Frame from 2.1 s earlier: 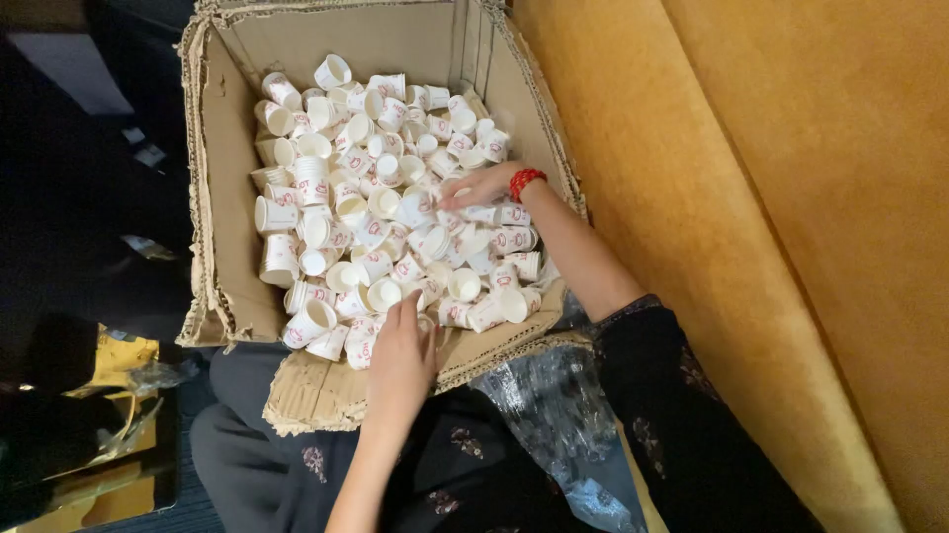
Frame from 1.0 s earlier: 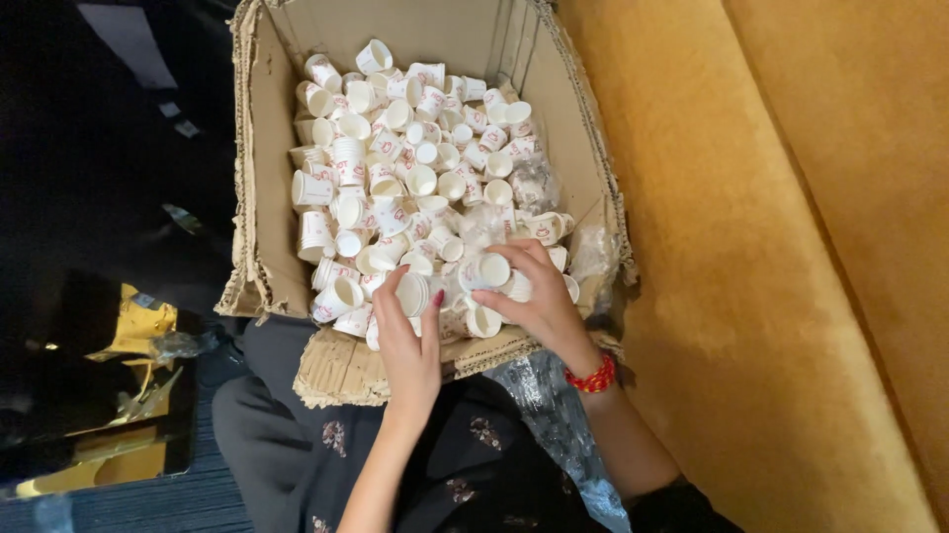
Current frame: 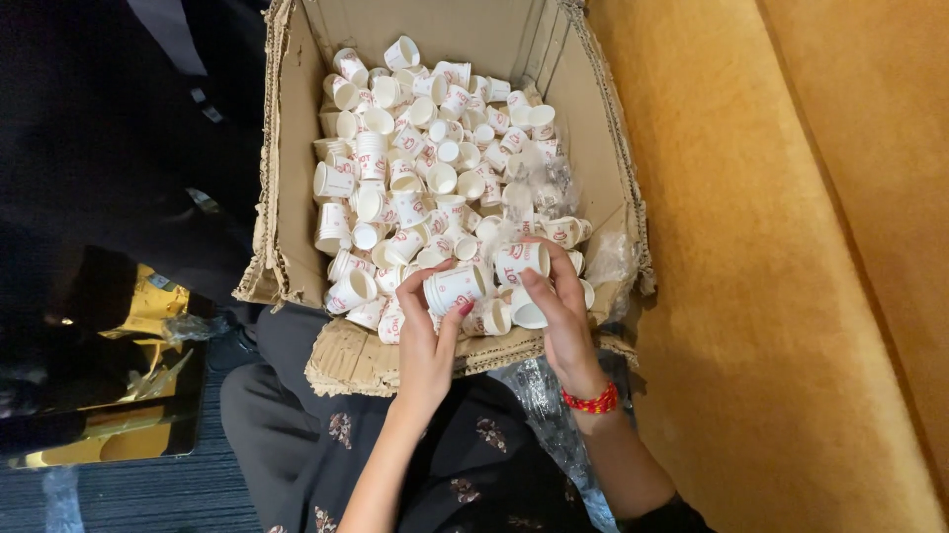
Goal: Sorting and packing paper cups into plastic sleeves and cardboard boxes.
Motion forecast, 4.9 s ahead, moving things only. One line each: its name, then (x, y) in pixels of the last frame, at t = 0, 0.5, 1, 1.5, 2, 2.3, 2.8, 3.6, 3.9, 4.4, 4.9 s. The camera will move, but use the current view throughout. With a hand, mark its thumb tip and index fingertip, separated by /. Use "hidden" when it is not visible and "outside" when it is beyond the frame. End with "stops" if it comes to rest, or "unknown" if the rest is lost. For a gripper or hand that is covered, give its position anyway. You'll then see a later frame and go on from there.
stack of white paper cups: (455, 287) (459, 296) (474, 309) (456, 309) (473, 304) (476, 296) (452, 284) (455, 286) (452, 280) (459, 284) (463, 279)
left hand: (460, 304)/(432, 269) (469, 315)/(445, 271) (491, 327)/(450, 291) (476, 317)/(436, 283) (481, 322)/(452, 277) (482, 328)/(460, 274) (470, 309)/(433, 263) (452, 316)/(436, 266) (451, 308)/(428, 266) (455, 312)/(436, 270) (454, 311)/(436, 269)
right hand: (522, 272)/(523, 239) (472, 308)/(468, 268) (534, 257)/(527, 246) (512, 287)/(499, 257) (543, 259)/(543, 247) (493, 312)/(490, 291) (517, 304)/(515, 260) (470, 296)/(464, 238) (502, 295)/(506, 234) (524, 256)/(528, 208) (553, 294)/(543, 264)

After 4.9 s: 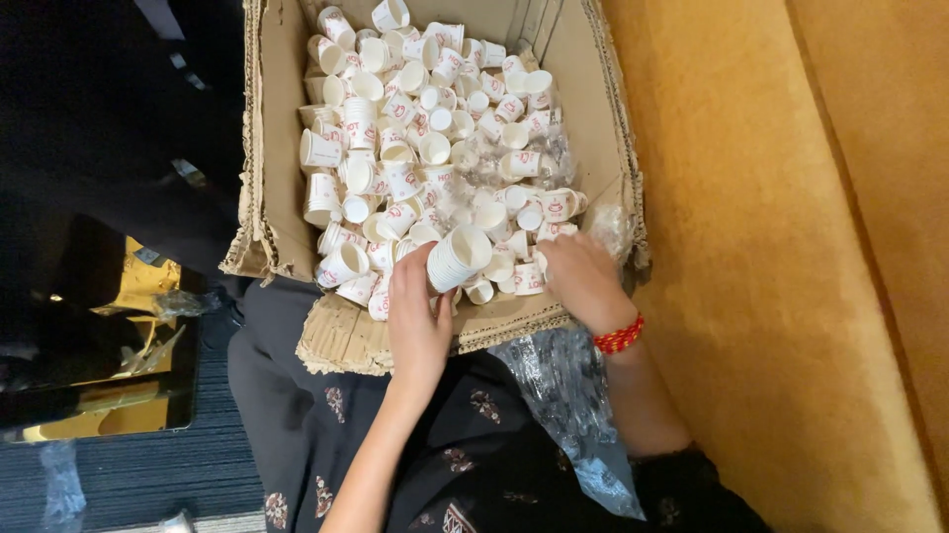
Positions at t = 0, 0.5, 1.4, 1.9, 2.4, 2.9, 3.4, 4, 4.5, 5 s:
stack of white paper cups: (458, 256) (458, 262) (448, 260) (436, 253) (443, 255) (455, 257) (464, 257) (475, 249) (472, 248) (487, 242)
left hand: (448, 289)/(432, 245) (446, 296)/(431, 248) (446, 291)/(423, 248) (433, 288)/(407, 242) (429, 296)/(418, 247) (434, 295)/(426, 247) (444, 293)/(432, 248) (444, 293)/(438, 241) (446, 294)/(439, 239) (468, 282)/(444, 235)
right hand: (549, 275)/(539, 245) (530, 230)/(530, 203) (465, 260)/(455, 212) (492, 227)/(490, 218) (500, 197)/(498, 172) (550, 196)/(538, 156) (535, 214)/(531, 189) (514, 241)/(523, 209) (535, 191)/(532, 195) (524, 225)/(528, 184)

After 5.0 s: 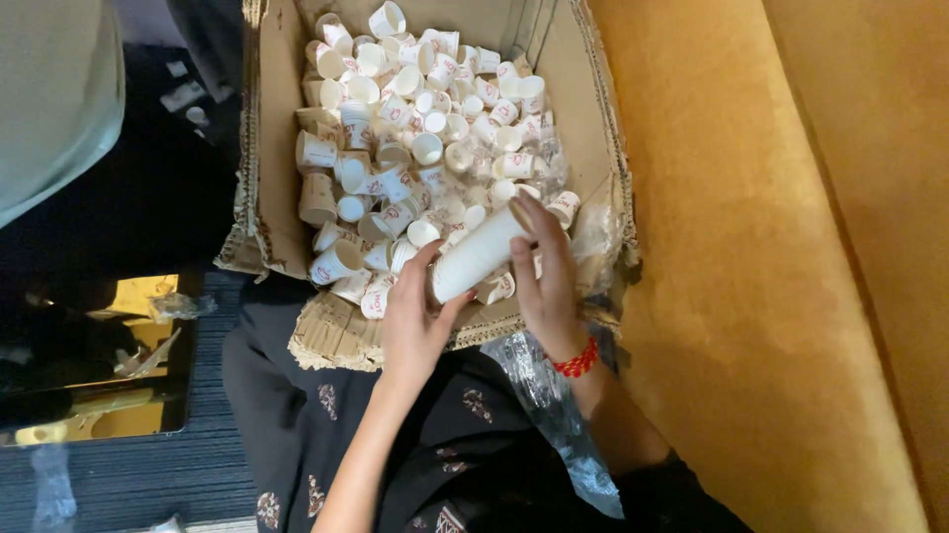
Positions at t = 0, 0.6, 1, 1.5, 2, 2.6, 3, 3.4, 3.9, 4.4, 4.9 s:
stack of white paper cups: (480, 253) (402, 328) (444, 435) (461, 456) (457, 453) (463, 420) (459, 418) (456, 405) (469, 427) (452, 418) (451, 433)
clear plastic sleeve: hidden hidden hidden (531, 304) (465, 242) (433, 258) (419, 272) (407, 251) (396, 267) (392, 277) (430, 273)
left hand: (462, 293)/(438, 246) (369, 253)/(410, 261) (437, 372)/(425, 323) (463, 399)/(464, 350) (456, 391)/(468, 349) (466, 344)/(487, 360) (459, 344)/(478, 350) (444, 342)/(430, 301) (482, 376)/(443, 317) (455, 368)/(426, 325) (428, 390)/(435, 355)
right hand: (518, 237)/(521, 195) (441, 415)/(444, 343) (552, 317)/(575, 326) (593, 335)/(587, 327) (496, 270)/(472, 256) (489, 283)/(481, 267) (477, 287)/(477, 273) (473, 303)/(465, 284) (473, 305)/(472, 296) (463, 311)/(460, 302) (462, 351)/(459, 348)

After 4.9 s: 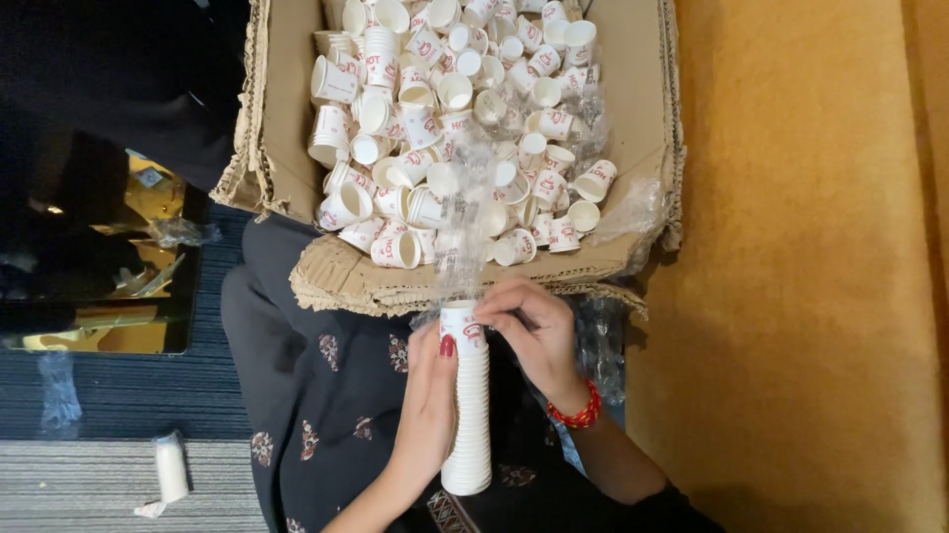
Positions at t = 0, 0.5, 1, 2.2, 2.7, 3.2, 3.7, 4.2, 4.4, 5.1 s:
stack of white paper cups: (466, 397) (463, 397) (468, 396) (489, 231) (501, 216) (480, 225) (447, 222) (444, 246) (441, 256) (354, 267)
clear plastic sleeve: (463, 230) (473, 254) (454, 285) (492, 231) (498, 207) (477, 213) (447, 209) (444, 246) (441, 256) (354, 267)
left hand: (447, 350)/(458, 315) (428, 359)/(417, 344) (425, 377)/(421, 377) (468, 192)/(449, 208) (392, 163)/(409, 172) (477, 260)/(406, 173) (478, 261)/(406, 224) (470, 283)/(432, 248) (470, 292)/(431, 271) (349, 282)/(277, 283)
right hand: (487, 315)/(484, 312) (483, 347)/(482, 345) (503, 370)/(499, 365) (546, 207)/(552, 193) (586, 185)/(583, 161) (530, 178)/(543, 164) (460, 270)/(472, 213) (446, 286)/(459, 260) (446, 295)/(456, 272) (423, 307)/(404, 226)

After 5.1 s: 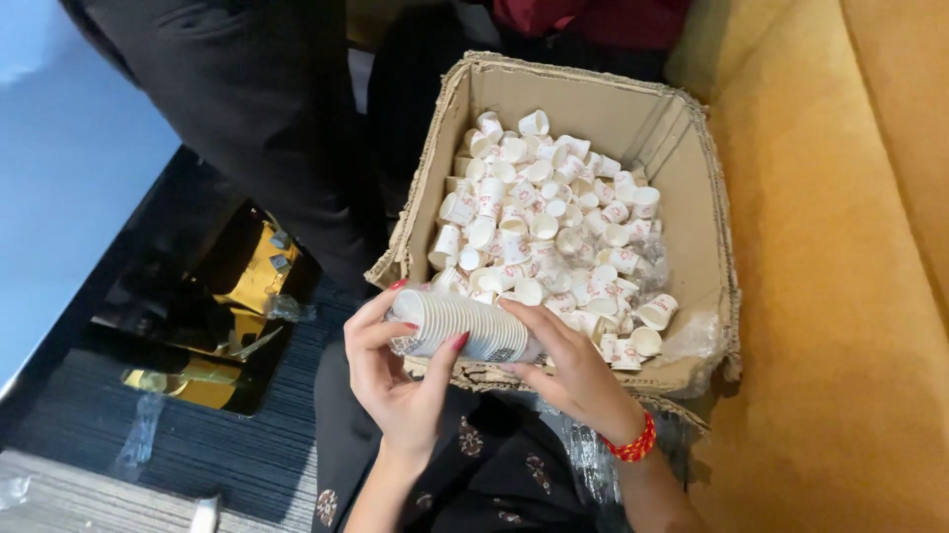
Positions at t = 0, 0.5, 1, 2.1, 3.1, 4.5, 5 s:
stack of white paper cups: (463, 326) (433, 406) outside outside hidden hidden hidden
clear plastic sleeve: (463, 326) (433, 406) outside outside hidden hidden hidden
stack of white paper cups: hidden hidden hidden hidden (558, 265) (561, 283) (522, 313)
left hand: (463, 335)/(413, 324) (411, 446)/(389, 396) outside outside (480, 449)/(497, 417) (543, 334)/(513, 283) (538, 320)/(513, 314)
right hand: (505, 374)/(504, 303) (468, 420)/(456, 366) (474, 401)/(459, 341) (553, 358)/(550, 301) (560, 284)/(553, 250) (543, 269)/(546, 267) (510, 301)/(511, 300)

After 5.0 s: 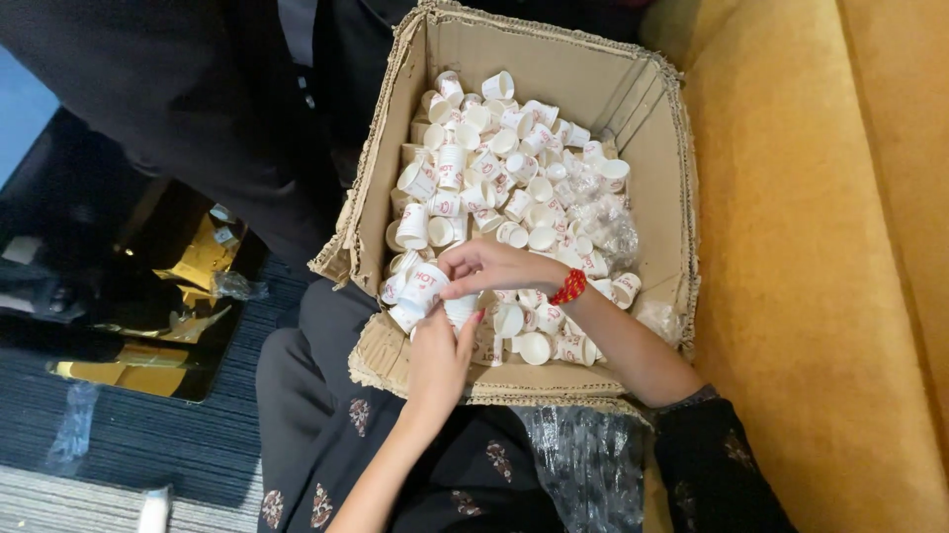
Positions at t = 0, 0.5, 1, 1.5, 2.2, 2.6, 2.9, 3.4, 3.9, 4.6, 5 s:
stack of white paper cups: (461, 308) (437, 299) (436, 298) (449, 304) (463, 291) (461, 289) (466, 278) (452, 279) (473, 278) (433, 356) (491, 459)
white paper cup: (424, 286) (448, 263) hidden hidden hidden hidden hidden hidden hidden hidden hidden
short stack of paper cups: hidden hidden hidden hidden (489, 250) (496, 210) hidden hidden hidden hidden hidden
left hand: (478, 315)/(452, 309) (453, 313)/(403, 276) (453, 314)/(412, 273) (462, 323)/(418, 271) (465, 328)/(432, 271) (465, 326)/(429, 270) (466, 328)/(431, 271) (459, 328)/(421, 275) (466, 322)/(427, 268) (384, 291)/(376, 263) (505, 398)/(497, 343)
right hand: (446, 297)/(447, 295) (469, 252)/(465, 251) (487, 310)/(467, 290) (483, 261)/(466, 242) (508, 275)/(508, 268) (512, 218)/(497, 203) (494, 260)/(480, 253) (501, 255)/(482, 246) (544, 207)/(537, 196) (512, 405)/(517, 400) (563, 439)/(557, 427)

